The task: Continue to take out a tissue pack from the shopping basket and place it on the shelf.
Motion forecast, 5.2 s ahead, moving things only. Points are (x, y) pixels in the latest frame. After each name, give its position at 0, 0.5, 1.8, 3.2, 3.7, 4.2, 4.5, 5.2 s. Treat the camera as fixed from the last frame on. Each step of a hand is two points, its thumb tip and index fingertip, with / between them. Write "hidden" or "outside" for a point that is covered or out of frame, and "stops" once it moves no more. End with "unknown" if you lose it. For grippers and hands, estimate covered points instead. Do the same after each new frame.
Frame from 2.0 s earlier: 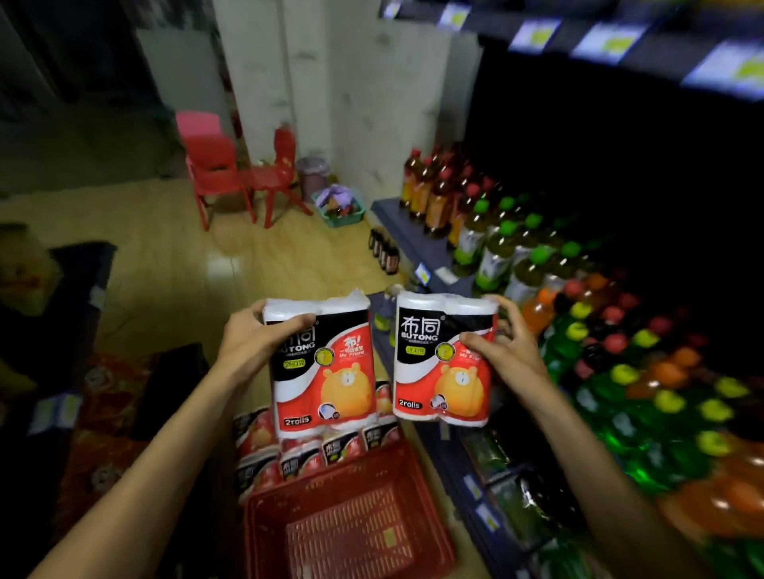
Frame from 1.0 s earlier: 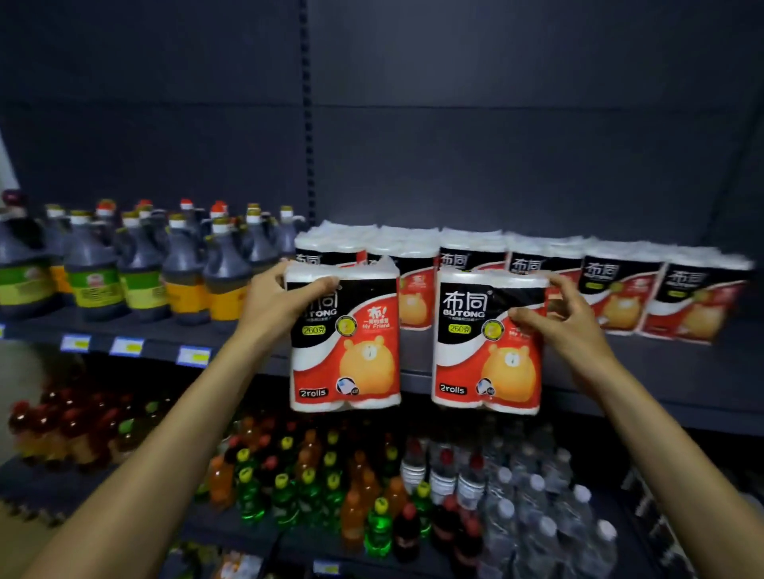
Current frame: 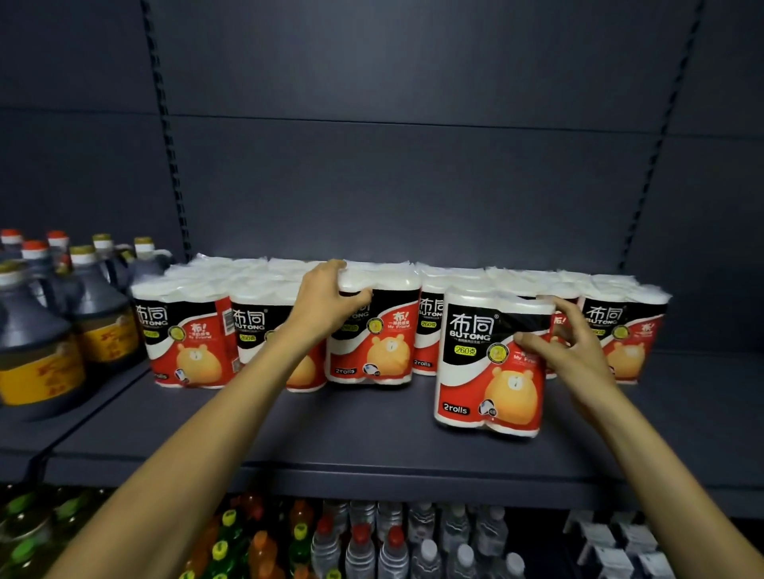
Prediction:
red and black tissue pack: (371, 325) (374, 341) (363, 340) stops
red and black tissue pack: (492, 363) (487, 364) (463, 347) hidden hidden hidden hidden hidden
left hand: (372, 288)/(345, 261) (365, 304)/(364, 279) (372, 362)/(358, 333) outside unknown
right hand: (517, 336)/(539, 298) (509, 339)/(529, 304) (481, 322)/(521, 286) outside outside outside outside outside

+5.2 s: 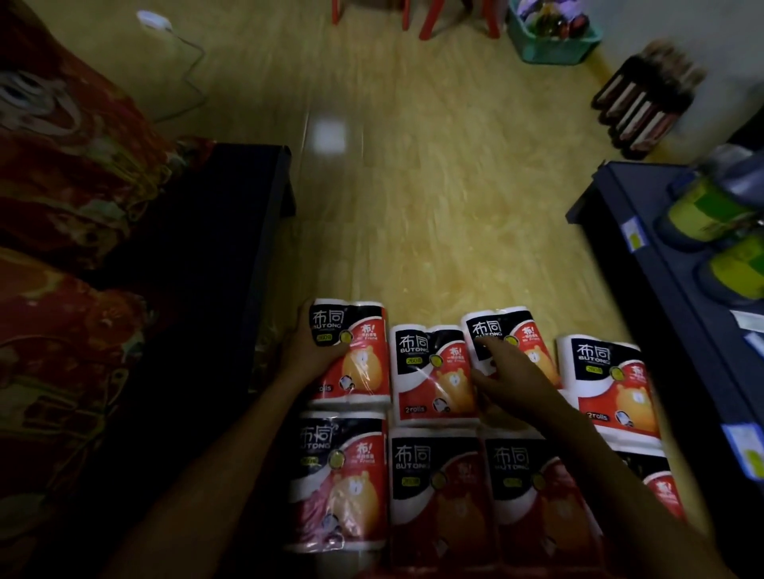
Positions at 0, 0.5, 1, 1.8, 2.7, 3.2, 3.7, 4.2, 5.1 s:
red and black tissue pack: (349, 352) (341, 327) (335, 330) (423, 316) hidden hidden hidden hidden hidden
red and black tissue pack: (433, 374) (430, 372) (431, 373) (599, 337) hidden hidden hidden hidden hidden
left hand: (355, 344)/(314, 296) (341, 319)/(300, 254) (333, 320)/(292, 257) (420, 307)/(372, 200) unknown
right hand: (469, 371)/(472, 341) (432, 359)/(456, 322) (429, 365)/(451, 323) (620, 329)/(680, 267) unknown

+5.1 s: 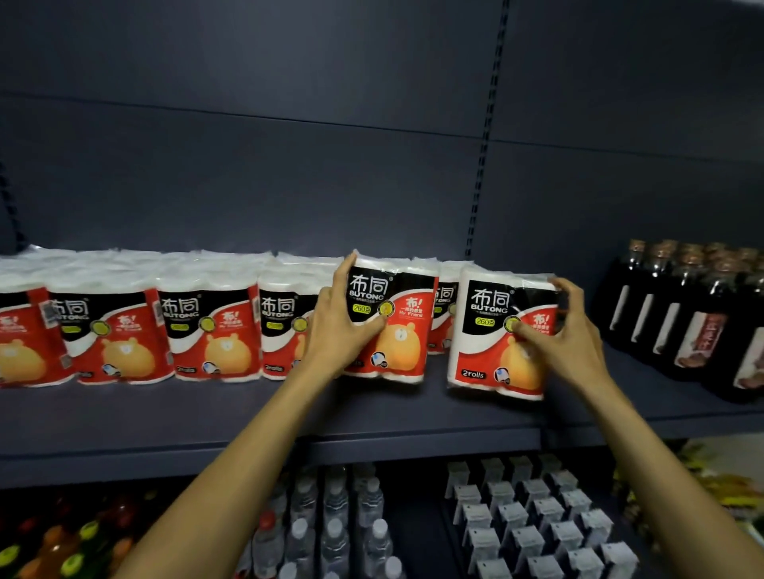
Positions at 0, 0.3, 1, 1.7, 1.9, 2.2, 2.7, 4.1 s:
red and black tissue pack: (503, 334) (524, 323) (503, 327) (477, 322) (471, 322) (473, 325) (481, 320) hidden
left hand: (388, 312)/(353, 251) (402, 314)/(368, 265) (391, 323)/(356, 279) (401, 371)/(387, 345) (400, 377)/(382, 348) (398, 373)/(379, 343) (353, 390)/(334, 362) unknown
right hand: (512, 324)/(548, 277) (529, 315)/(562, 271) (508, 323)/(537, 280) (479, 314)/(508, 276) (470, 318)/(501, 285) (471, 322)/(499, 286) (444, 354)/(449, 333) outside

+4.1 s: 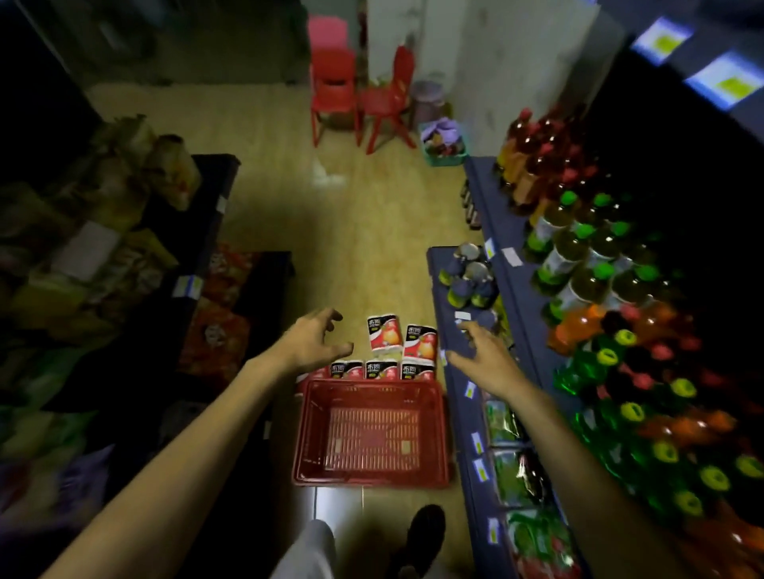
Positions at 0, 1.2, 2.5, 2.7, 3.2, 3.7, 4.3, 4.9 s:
red and black tissue pack: (383, 332) (383, 332) (368, 318) (366, 317) (351, 286) (330, 178) outside hidden
red and black tissue pack: (420, 343) (409, 335) (418, 343) (409, 335) (404, 296) (413, 199) outside hidden
left hand: (354, 348)/(341, 321) (380, 326)/(366, 313) (368, 314)/(362, 294) (367, 312)/(361, 293) (351, 280)/(341, 258) (332, 166)/(320, 127) outside unknown
right hand: (448, 356)/(457, 330) (415, 339)/(417, 335) (415, 341)/(432, 341) (408, 333)/(425, 323) (407, 294)/(428, 276) (420, 196)/(462, 166) outside unknown

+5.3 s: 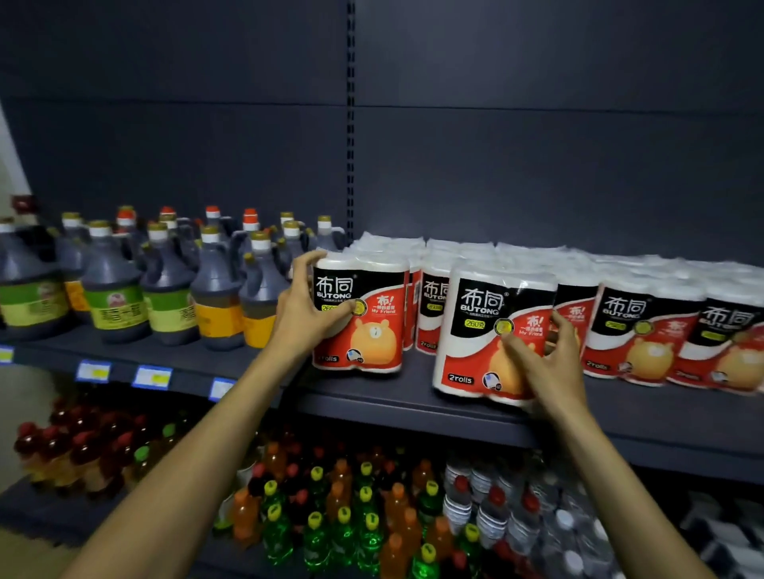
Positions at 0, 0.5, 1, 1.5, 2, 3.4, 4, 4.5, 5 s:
red and black tissue pack: (494, 335) (494, 330) (466, 317) (464, 324) (461, 338) stops
left hand: (357, 304)/(329, 256) (371, 311)/(346, 266) (366, 311)/(331, 254) (344, 339)/(324, 314) (235, 433)/(216, 396) outside outside outside outside
right hand: (506, 333)/(548, 308) (503, 329)/(551, 305) (475, 322)/(520, 294) (468, 329)/(517, 306) (299, 441)/(299, 398) outside outside outside outside

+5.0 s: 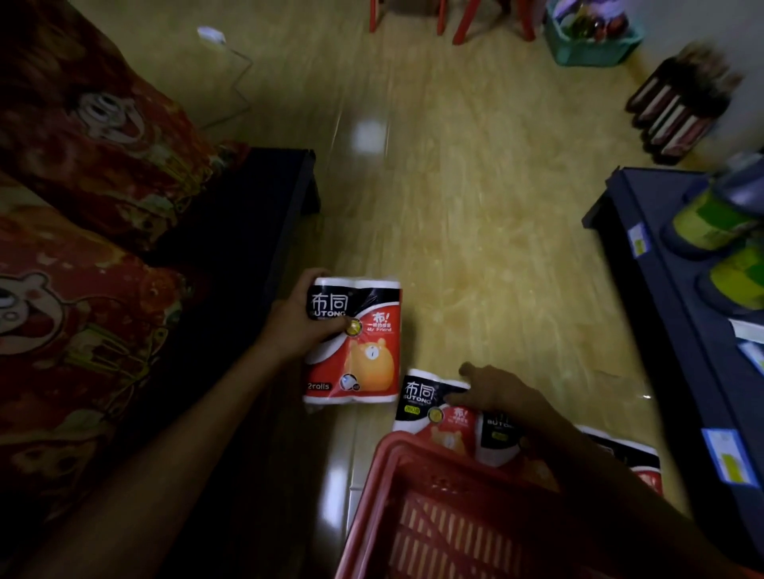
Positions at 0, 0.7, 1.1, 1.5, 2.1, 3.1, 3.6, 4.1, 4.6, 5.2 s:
red and black tissue pack: (352, 340) (352, 334) (353, 326) (406, 225) hidden hidden hidden hidden hidden hidden
red and black tissue pack: (437, 412) (428, 407) (493, 352) (683, 265) hidden hidden hidden hidden hidden hidden
left hand: (351, 323)/(330, 276) (349, 315)/(330, 272) (345, 308)/(328, 262) (397, 191)/(358, 117) unknown
right hand: (444, 399)/(462, 375) (432, 393)/(444, 363) (512, 333)/(528, 309) (720, 234)/outside unknown

